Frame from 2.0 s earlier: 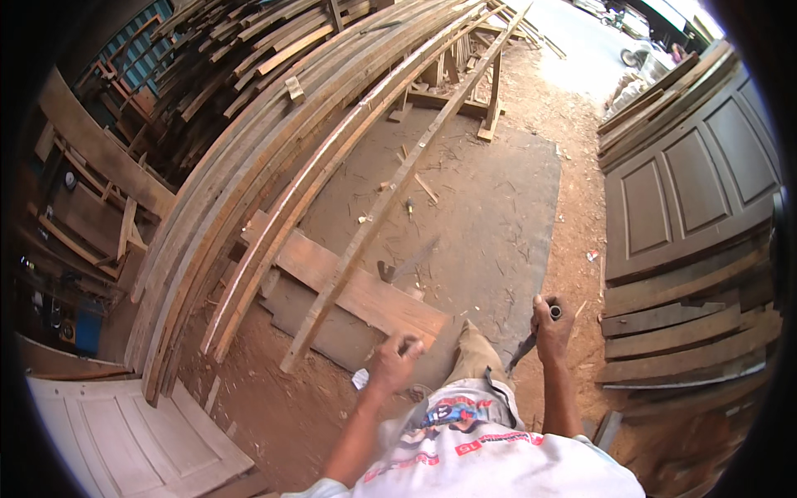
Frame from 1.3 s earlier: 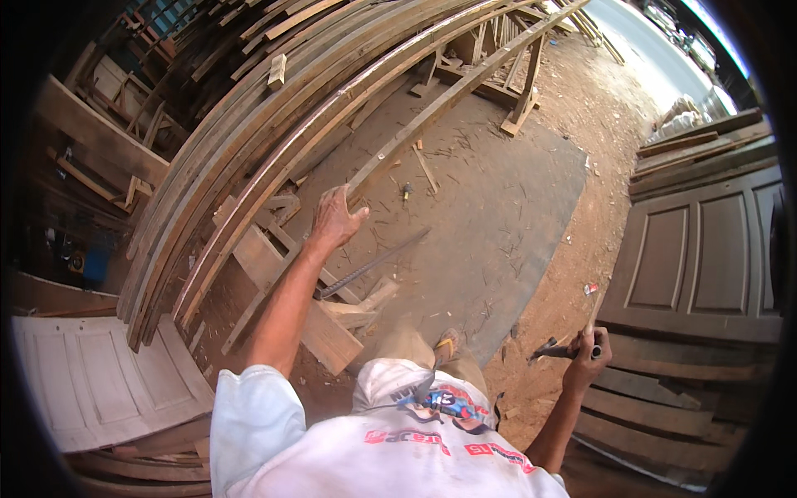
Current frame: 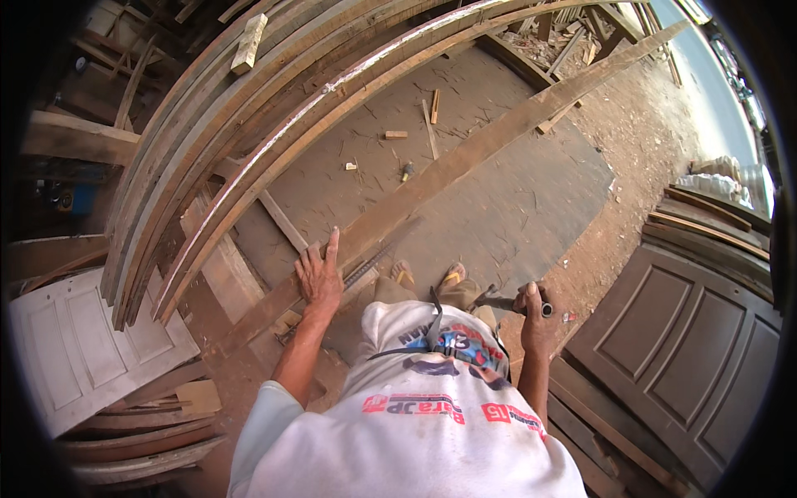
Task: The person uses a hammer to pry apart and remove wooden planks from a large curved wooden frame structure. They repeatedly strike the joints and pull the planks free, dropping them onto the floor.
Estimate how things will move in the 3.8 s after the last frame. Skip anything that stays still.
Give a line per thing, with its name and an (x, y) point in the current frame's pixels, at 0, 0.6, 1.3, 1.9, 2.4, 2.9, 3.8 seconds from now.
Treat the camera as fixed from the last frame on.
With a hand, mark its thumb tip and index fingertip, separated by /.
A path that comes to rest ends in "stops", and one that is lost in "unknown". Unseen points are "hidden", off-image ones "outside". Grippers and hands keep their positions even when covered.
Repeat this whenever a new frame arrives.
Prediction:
claw hammer with black grip: (508, 304) (552, 282) (476, 339) (480, 258) (475, 241) (456, 244) (456, 236)
long narrow wooden plank: (438, 174) (463, 158) (463, 158) (463, 158) (419, 196) (408, 207) (404, 211)
left hand: (333, 269)/(336, 229) (434, 273)/(419, 234) (475, 303)/(462, 305) (494, 289)/(488, 278) (375, 249)/(355, 222) (375, 251)/(358, 227) (367, 246)/(356, 227)
right hand: (534, 284)/(525, 295) (583, 287)/(565, 288) (497, 335)/(489, 358) (486, 324)/(490, 316) (447, 246)/(454, 246) (439, 258)/(447, 259) (444, 240)/(456, 241)

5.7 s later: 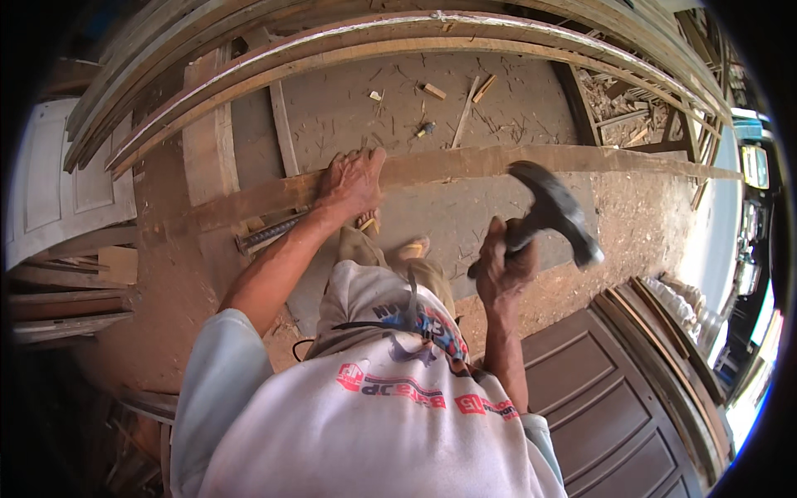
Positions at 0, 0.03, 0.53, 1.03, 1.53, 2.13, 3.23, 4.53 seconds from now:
claw hammer with black grip: (523, 232) (536, 233) (469, 250) (469, 214) (503, 222) (542, 271) (564, 283) (495, 300)
long narrow wooden plank: (433, 167) (434, 165) (444, 159) (437, 155) (442, 159) (445, 160) (441, 162) (475, 155)
left hand: (375, 186)/(375, 161) (375, 185)/(374, 160) (377, 174)/(386, 149) (374, 189)/(380, 159) (376, 186)/(383, 157) (374, 184)/(381, 162) (370, 190)/(378, 160) (377, 183)/(393, 160)
right hand: (490, 228)/(494, 239) (504, 216)/(504, 228) (458, 249)/(467, 255) (460, 216)/(471, 221) (483, 218)/(483, 220) (516, 246)/(512, 240) (543, 253)/(538, 249) (482, 286)/(502, 274)

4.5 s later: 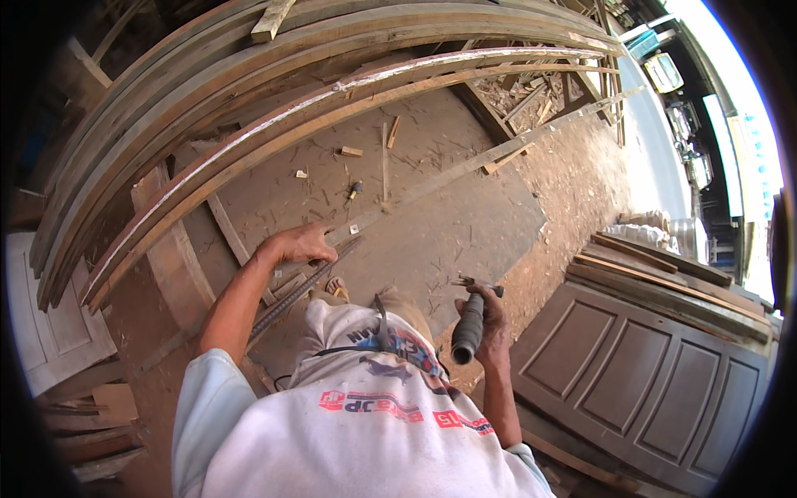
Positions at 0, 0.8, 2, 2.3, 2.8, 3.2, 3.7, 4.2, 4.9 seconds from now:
claw hammer with black grip: (473, 311) (460, 226) (325, 186) (309, 204) (422, 150) (401, 143) (305, 242) (439, 160) (442, 249)
long narrow wooden plank: (405, 200) (382, 211) (377, 221) (379, 221) (376, 222) (375, 227) (371, 231) (382, 224) (393, 218)
left hand: (333, 258)/(338, 233) (332, 263)/(340, 235) (339, 265)/(346, 235) (345, 270)/(349, 242) (341, 263)/(345, 233) (341, 266)/(343, 240) (317, 266)/(319, 242) (340, 263)/(340, 241) (326, 270)/(334, 249)
right hand: (457, 305)/(469, 288) (475, 198)/(470, 202) (265, 175)/(282, 166) (276, 219)/(279, 203) (421, 101)/(421, 121) (380, 97)/(392, 110) (274, 262)/(270, 237) (450, 106)/(451, 124) (475, 210)/(464, 221)

